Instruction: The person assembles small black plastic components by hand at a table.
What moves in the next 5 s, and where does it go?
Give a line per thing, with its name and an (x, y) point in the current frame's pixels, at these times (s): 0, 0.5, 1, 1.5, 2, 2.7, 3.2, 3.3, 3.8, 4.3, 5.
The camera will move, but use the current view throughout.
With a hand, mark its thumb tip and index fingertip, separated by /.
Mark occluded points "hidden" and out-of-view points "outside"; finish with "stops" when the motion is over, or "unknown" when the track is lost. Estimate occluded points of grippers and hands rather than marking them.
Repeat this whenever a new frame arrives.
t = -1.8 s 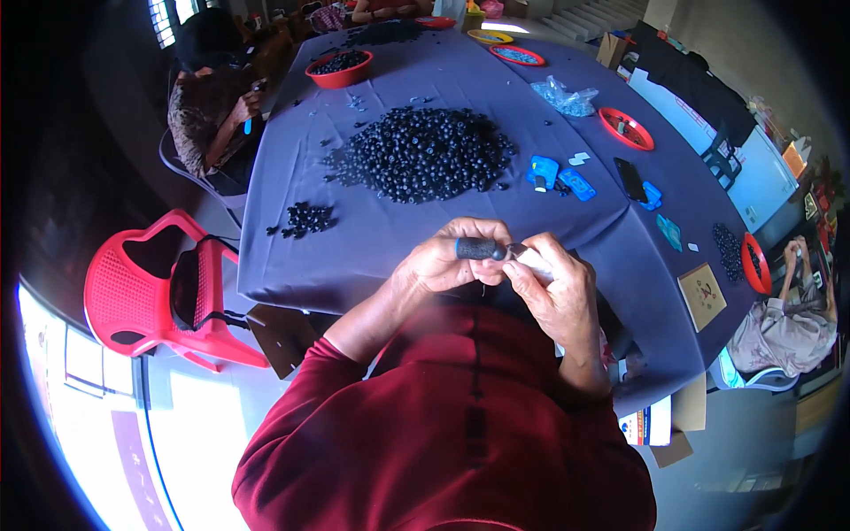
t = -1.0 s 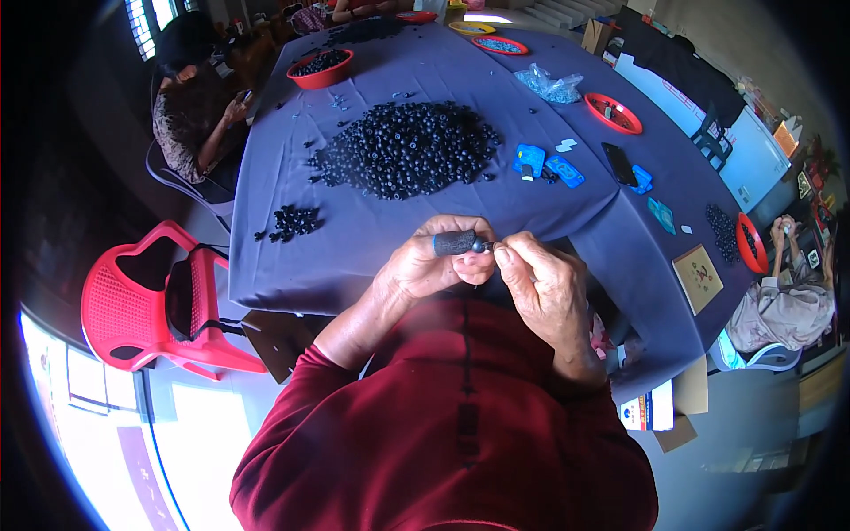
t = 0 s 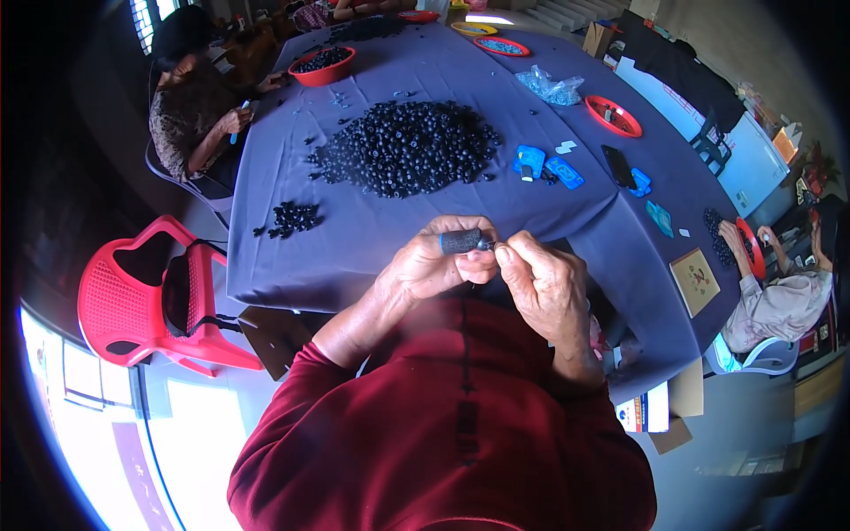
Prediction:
small trimming blade with pale handle: (495, 246) (492, 252) (509, 238) (499, 247) (491, 247) (489, 242) (490, 238) (490, 238) (486, 237) (469, 252) (466, 247)
left hand: (464, 235)/(491, 245) (464, 232)/(487, 244) (453, 236)/(468, 240) (328, 229)/(326, 218) (332, 217)/(332, 207) (359, 186)/(361, 176) (353, 168)/(351, 163) (350, 164)/(348, 158) (335, 188)/(338, 177) (330, 192)/(327, 185) (351, 170)/(344, 162)
right hand: (504, 248)/(514, 259) (500, 254)/(509, 264) (526, 235)/(513, 244) (508, 238)/(503, 245) (500, 241)/(497, 249) (498, 237)/(497, 244) (499, 231)/(499, 239) (499, 231)/(498, 239) (492, 232)/(492, 239) (476, 247)/(478, 253) (472, 244)/(477, 251)

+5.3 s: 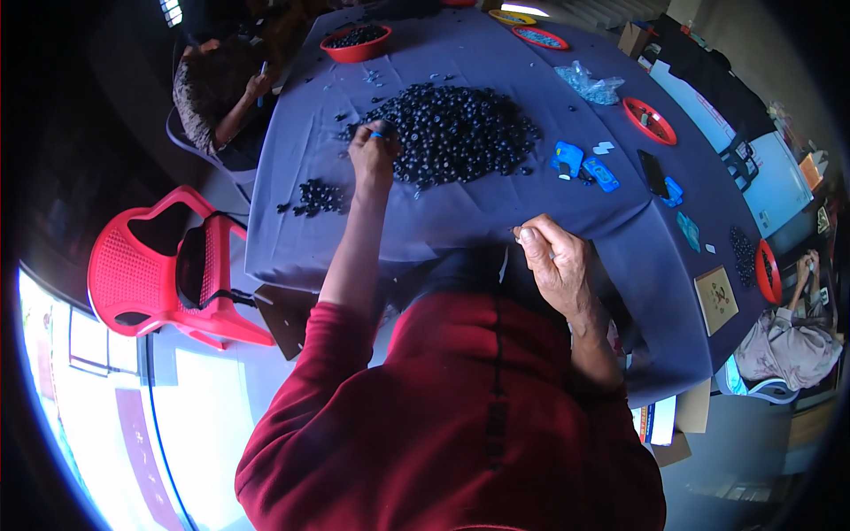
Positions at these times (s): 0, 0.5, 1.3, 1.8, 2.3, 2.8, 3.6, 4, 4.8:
small trimming blade with pale handle: (517, 235) (557, 215) (563, 224) (562, 224) (557, 229) (546, 241) (554, 230) (549, 233) (543, 234)
small black plastic cap: hidden (524, 183) (551, 225) (551, 225) (548, 228) (539, 226) (544, 227) (541, 225) hidden
left hand: (382, 127)/(386, 126) (509, 181)/(525, 180) (538, 221)/(554, 225) (537, 220)/(554, 225) (536, 226)/(553, 228) (525, 222)/(543, 230) (529, 224)/(549, 230) (526, 221)/(544, 228) (350, 198)/(349, 188)
right hand: (524, 228)/(523, 235) (567, 215)/(557, 227) (571, 226)/(565, 236) (569, 227)/(563, 237) (563, 233)/(556, 242) (555, 242)/(554, 249) (561, 232)/(560, 247) (554, 234)/(558, 249) (548, 232)/(547, 239)

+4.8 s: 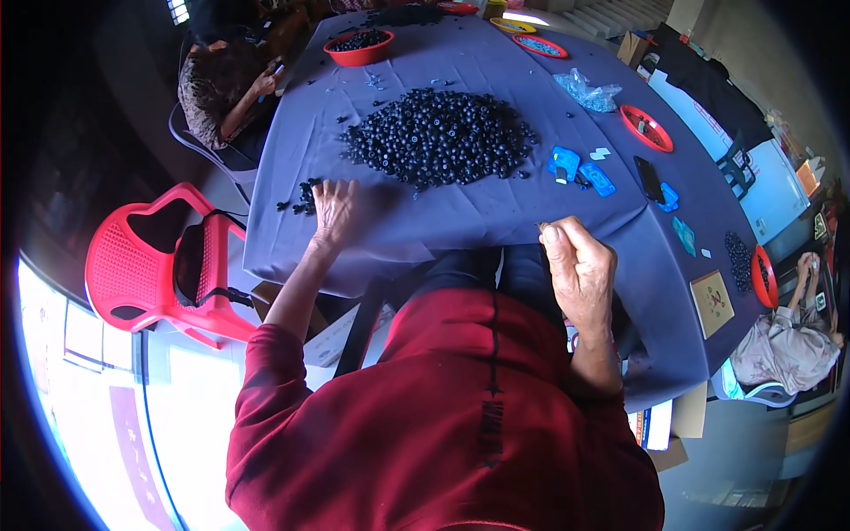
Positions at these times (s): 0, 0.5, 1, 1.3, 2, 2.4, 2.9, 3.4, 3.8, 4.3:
small trimming blade with pale handle: (542, 231) (533, 230) (538, 230) (545, 225) (560, 218) (557, 218) (556, 219) (554, 222) (544, 229) (557, 225)
small black plastic cap: hidden hidden hidden (468, 161) (550, 216) (543, 219) (546, 219) (545, 221) (541, 217) (547, 222)
left hand: (351, 198)/(351, 188) (408, 189)/(409, 181) (413, 181)/(409, 170) (459, 160)/(459, 156) (527, 211)/(553, 212) (533, 213)/(550, 219) (531, 212)/(546, 221) (532, 215)/(549, 223) (523, 213)/(541, 222) (532, 213)/(551, 223)
right hand: (547, 229)/(546, 237) (542, 230)/(541, 235) (546, 228)/(545, 235) (552, 223)/(550, 231) (565, 221)/(559, 234) (566, 221)/(561, 231) (563, 223)/(565, 238) (563, 224)/(563, 239) (552, 232)/(551, 242) (561, 227)/(565, 244)

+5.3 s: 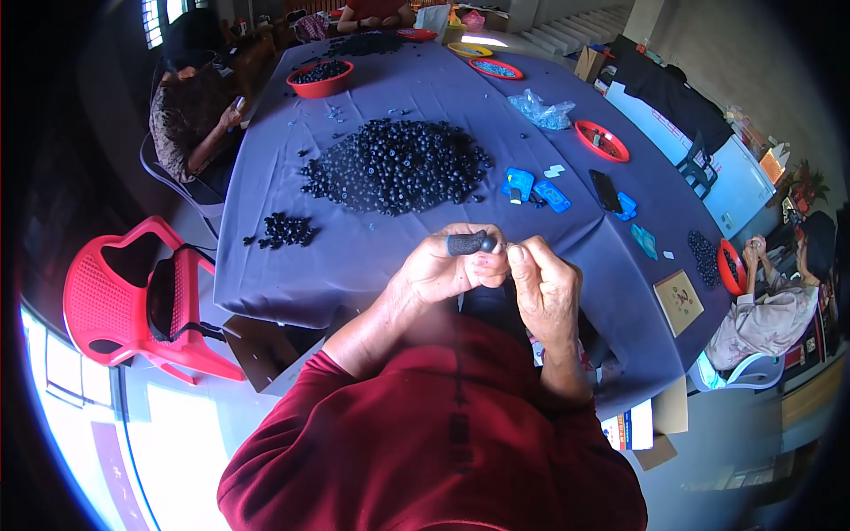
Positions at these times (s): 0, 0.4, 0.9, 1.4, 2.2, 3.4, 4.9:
small trimming blade with pale handle: (509, 247) (501, 254) (499, 252) (500, 249) (497, 247) (513, 256) (489, 250)
small black plastic cap: (489, 243) (487, 246) (488, 251) (491, 247) (470, 235) (494, 249) hidden
left hand: (469, 235)/(493, 249) (462, 236)/(490, 252) (469, 237)/(488, 252) (477, 236)/(492, 249) (451, 223)/(473, 248) (478, 252)/(485, 254) (308, 189)/(307, 186)
right hand: (516, 248)/(516, 260) (512, 253)/(513, 265) (508, 256)/(513, 265) (506, 252)/(519, 267) (504, 250)/(514, 263) (493, 258)/(505, 250) (480, 252)/(485, 253)

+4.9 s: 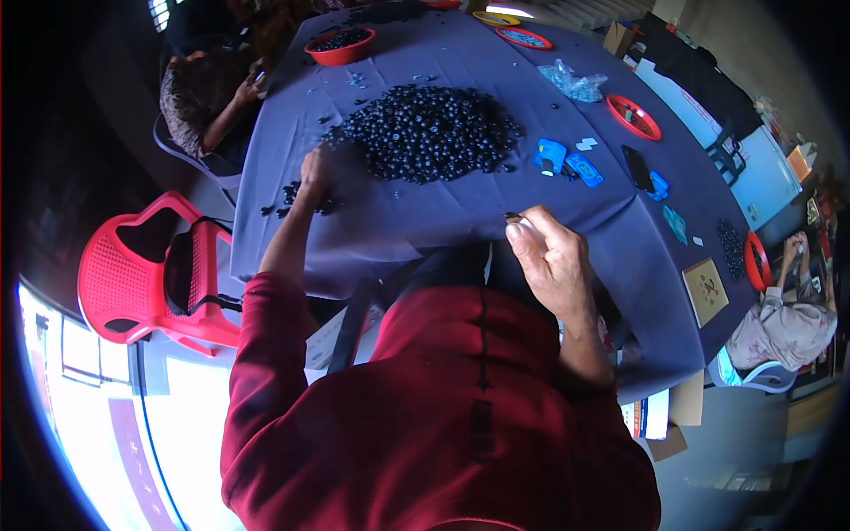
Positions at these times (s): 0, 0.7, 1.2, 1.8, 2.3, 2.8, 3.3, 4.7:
small trimming blade with pale handle: (523, 224) (529, 216) (534, 214) (536, 228) (533, 234) (531, 241) (535, 220) (525, 227)
small black plastic cap: hidden hidden (437, 154) (518, 222) (523, 206) (522, 210) (515, 209) (509, 226)
left hand: (331, 156)/(330, 153) (342, 141)/(340, 140) (432, 157)/(441, 149) (497, 214)/(515, 220) (503, 206)/(514, 210) (514, 213)/(516, 209) (493, 207)/(516, 210) (494, 219)/(514, 224)
right hand: (514, 226)/(519, 227) (524, 219)/(533, 225) (527, 215)/(535, 222) (524, 229)/(528, 215) (526, 228)/(534, 227) (522, 241)/(529, 232) (544, 222)/(541, 230) (530, 232)/(533, 241)

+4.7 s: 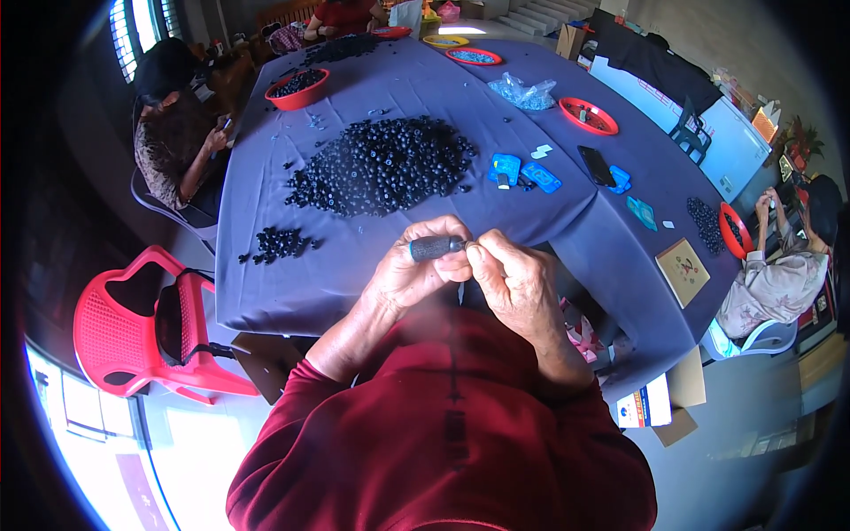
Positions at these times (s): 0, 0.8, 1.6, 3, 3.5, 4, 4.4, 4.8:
small trimming blade with pale handle: (471, 243) (461, 250) (466, 241) (460, 236) (482, 223) (481, 226) stops
small black plastic cap: hidden hidden hidden hidden (446, 212) (464, 218) (465, 231) (465, 231)
left hand: (438, 241)/(462, 242) (406, 234)/(451, 245) (381, 243)/(383, 233) (292, 190)/(292, 184) (436, 211)/(450, 203) (449, 220)/(468, 215) (441, 233)/(471, 231) (440, 234)/(472, 226)
right hand: (477, 247)/(482, 255) (468, 252)/(475, 257) (452, 246)/(463, 240) (459, 237)/(465, 246) (485, 227)/(486, 236) (488, 230)/(491, 240) stops

